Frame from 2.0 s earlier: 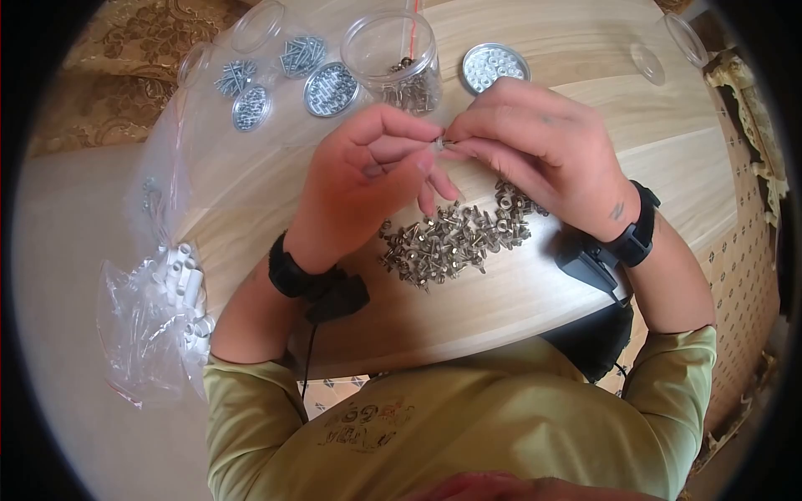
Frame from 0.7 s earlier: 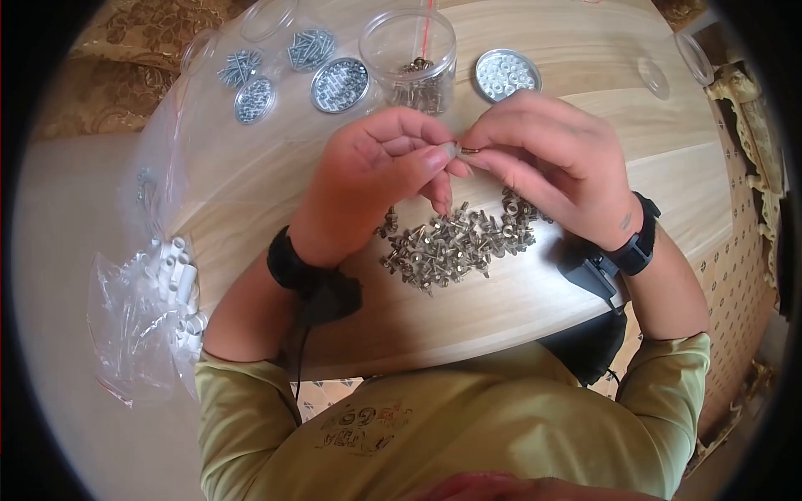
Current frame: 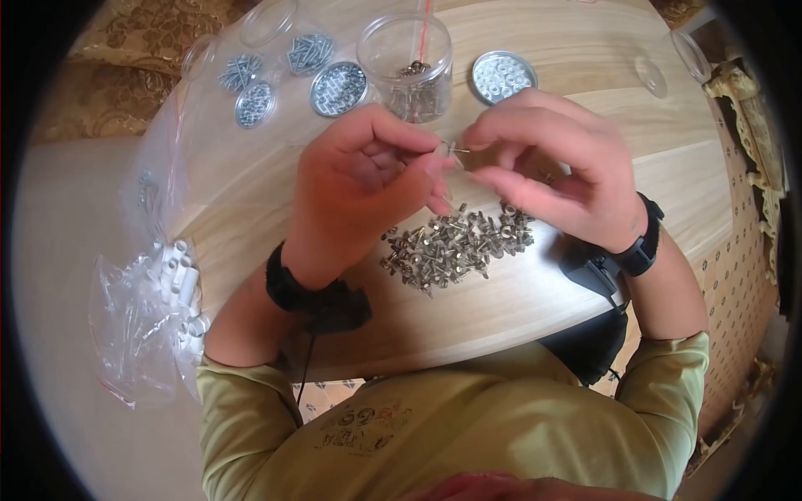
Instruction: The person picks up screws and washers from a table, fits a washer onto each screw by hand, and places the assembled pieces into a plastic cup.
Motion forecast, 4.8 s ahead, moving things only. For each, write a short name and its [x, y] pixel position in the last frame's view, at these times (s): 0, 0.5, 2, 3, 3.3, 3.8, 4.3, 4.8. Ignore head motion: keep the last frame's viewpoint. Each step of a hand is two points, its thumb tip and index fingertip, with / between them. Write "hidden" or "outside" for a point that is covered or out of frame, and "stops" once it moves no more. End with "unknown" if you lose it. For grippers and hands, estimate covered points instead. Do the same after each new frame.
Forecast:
metal hex-head screw: hidden hidden [403, 175] [455, 169] [463, 170] [462, 164] [454, 171] [448, 173]
small translucent washer: [450, 149] [461, 162] [500, 76] hidden hidden hidden hidden hidden
left hand: [424, 165]/[427, 144] [436, 178]/[441, 169] [345, 52]/[326, 26] [436, 173]/[430, 159] [438, 176]/[438, 168] [438, 164]/[442, 166] [435, 174]/[440, 173] [433, 177]/[432, 178]
right hand: [492, 170]/[484, 143] [486, 173]/[477, 152] [508, 92]/[508, 71] [474, 183]/[459, 158] [479, 182]/[470, 162] [475, 175]/[468, 150] [468, 181]/[465, 162] [467, 183]/[464, 165]

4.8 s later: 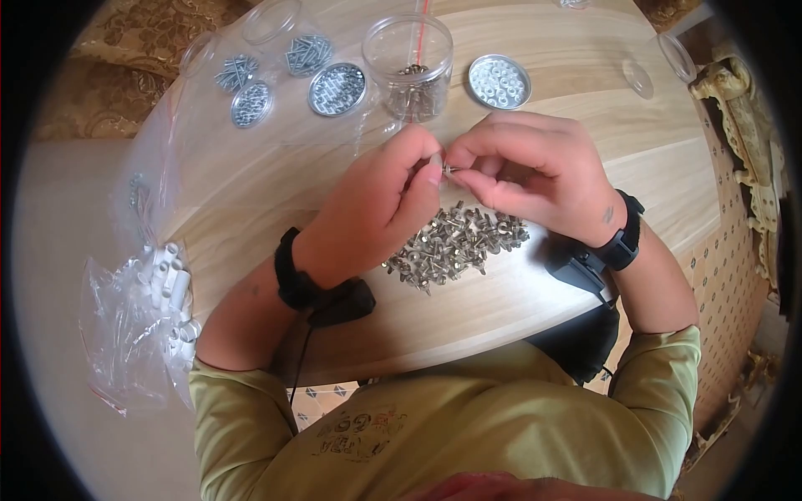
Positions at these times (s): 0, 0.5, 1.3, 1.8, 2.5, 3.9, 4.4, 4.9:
metal hex-head screw: [449, 169] [352, 45] hidden hidden hidden hidden hidden hidden
metal hex-head screw: [384, 154] [384, 154] [395, 153] [400, 152] [445, 152] [457, 152] [450, 158] [375, 22]
small translucent washer: [446, 169] [508, 76] hidden hidden hidden hidden hidden hidden
small translucent washer: hidden hidden hidden hidden hidden [452, 151] [449, 159] [517, 82]
left hand: [432, 174]/[429, 176] [349, 81]/[358, 66] [392, 152]/[391, 138] [399, 158]/[398, 146] [424, 140]/[439, 128] [427, 159]/[430, 145] [433, 176]/[430, 154] [350, 65]/[321, 27]
right hand: [466, 179]/[462, 162] [518, 94]/[518, 74] [501, 97]/[497, 87] [496, 109]/[495, 100] [466, 162]/[457, 132] [477, 162]/[472, 148] [478, 166]/[474, 152] [522, 102]/[522, 87]

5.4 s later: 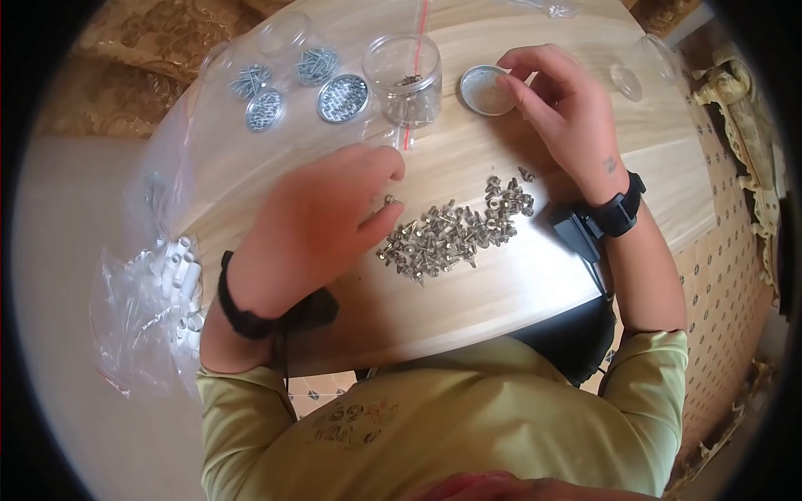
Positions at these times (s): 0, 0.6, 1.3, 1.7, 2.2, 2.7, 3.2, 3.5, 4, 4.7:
metal hex-head screw: [391, 200] [414, 155] [437, 150] [434, 150] [437, 145] [441, 151] [440, 150] [442, 160] [402, 154] [353, 31]
small translucent washer: hidden hidden hidden hidden [431, 146] [436, 151] [433, 152] [434, 161] [463, 121] [503, 69]
left hand: [382, 206]/[390, 178] [409, 174]/[408, 156] [420, 151]/[428, 140] [422, 158]/[428, 133] [422, 162]/[428, 141] [426, 167]/[430, 149] [422, 164]/[424, 148] [419, 175]/[416, 158] [378, 153]/[375, 137] [327, 63]/[298, 29]
right hand: [507, 83]/[508, 68] [494, 98]/[493, 86] [457, 162]/[453, 138] [457, 163]/[449, 143] [458, 154]/[450, 139] [455, 164]/[452, 143] [454, 160]/[446, 144] [455, 172]/[449, 154] [428, 186]/[436, 158] [512, 84]/[513, 70]

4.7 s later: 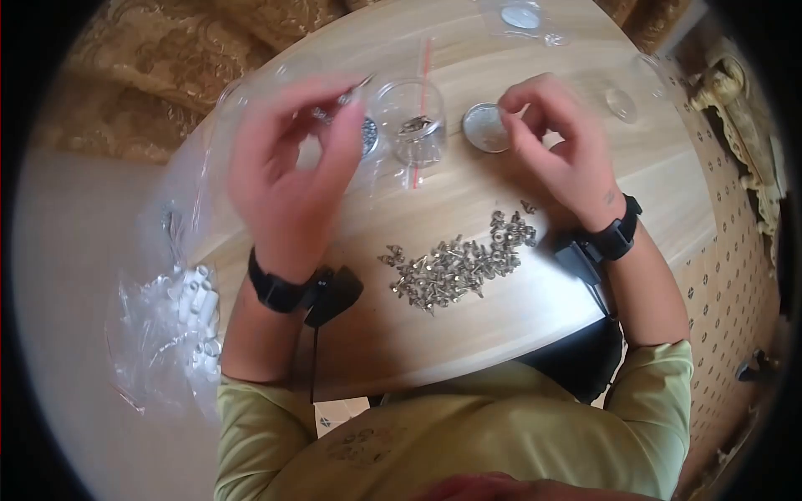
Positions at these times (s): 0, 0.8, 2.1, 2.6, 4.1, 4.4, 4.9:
metal hex-head screw: [528, 207] [528, 207] hidden hidden hidden hidden [467, 190]
left hand: [342, 114]/[314, 83] [415, 212]/[419, 207] [393, 192]/[415, 166] [392, 189]/[420, 162] [328, 136]/[325, 134] [366, 122]/[358, 97] [423, 217]/[430, 191]
right hand: [510, 123]/[511, 109] [521, 119]/[524, 105] [453, 208]/[439, 177] [445, 216]/[437, 200] [533, 116]/[530, 98] [496, 166]/[490, 151] [488, 201]/[484, 188]

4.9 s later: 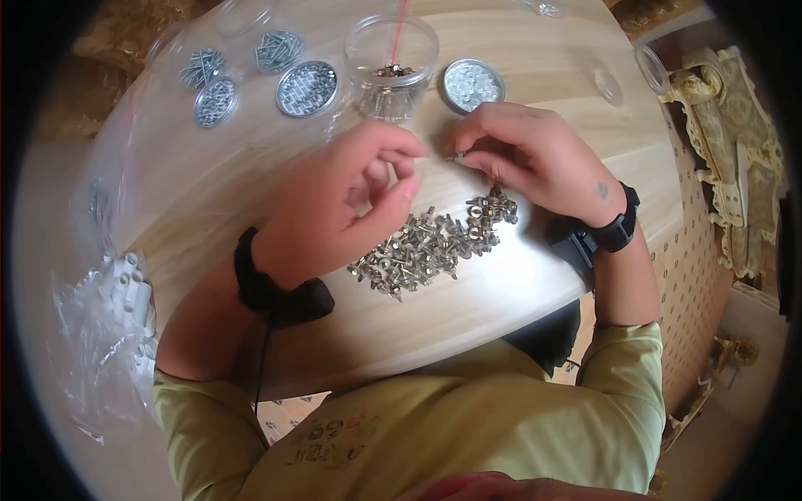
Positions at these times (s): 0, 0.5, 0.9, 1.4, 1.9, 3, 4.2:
metal hex-head screw: [456, 155] [439, 173] [435, 170] [435, 161] [434, 160] [429, 163] hidden
left hand: [400, 186]/[412, 154] [419, 187]/[434, 176] [416, 185]/[427, 179] [413, 173]/[429, 163] [416, 174]/[432, 166] [409, 169]/[418, 172] [366, 140]/[377, 113]
right hand: [474, 169]/[473, 154] [443, 186]/[444, 160] [439, 183]/[441, 159] [449, 175]/[439, 151] [454, 174]/[436, 152] [445, 173]/[438, 154] [506, 197]/[496, 181]

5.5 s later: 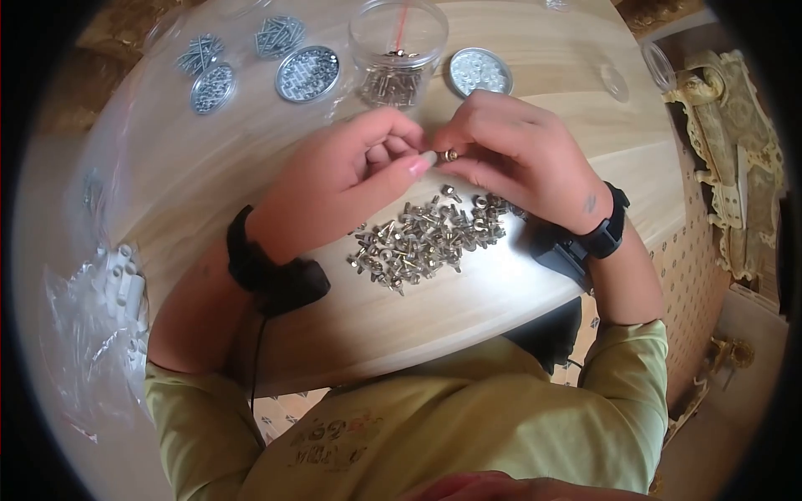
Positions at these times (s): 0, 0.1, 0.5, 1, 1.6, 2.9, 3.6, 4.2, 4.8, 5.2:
metal hex-head screw: [447, 155] [442, 153] [431, 155] [430, 153] [438, 162] hidden hidden hidden hidden hidden
metal hex-head screw: hidden hidden hidden hidden hidden [462, 125] [433, 155] [431, 136] [433, 147] [429, 140]
left hand: [409, 169]/[417, 155] [412, 171]/[418, 160] [412, 166]/[428, 164] [414, 168]/[427, 164] [408, 175]/[418, 178] [402, 145]/[424, 131] [408, 141]/[435, 143] [402, 137]/[416, 137] [409, 151]/[416, 142] [407, 146]/[415, 135]
right hand: [456, 175]/[452, 150] [449, 169]/[445, 146] [448, 168]/[431, 147] [441, 163]/[443, 140] [460, 171]/[455, 154] [462, 141]/[450, 111] [440, 164]/[433, 145] [454, 157]/[449, 136] [452, 163]/[452, 143] [449, 154]/[451, 135]

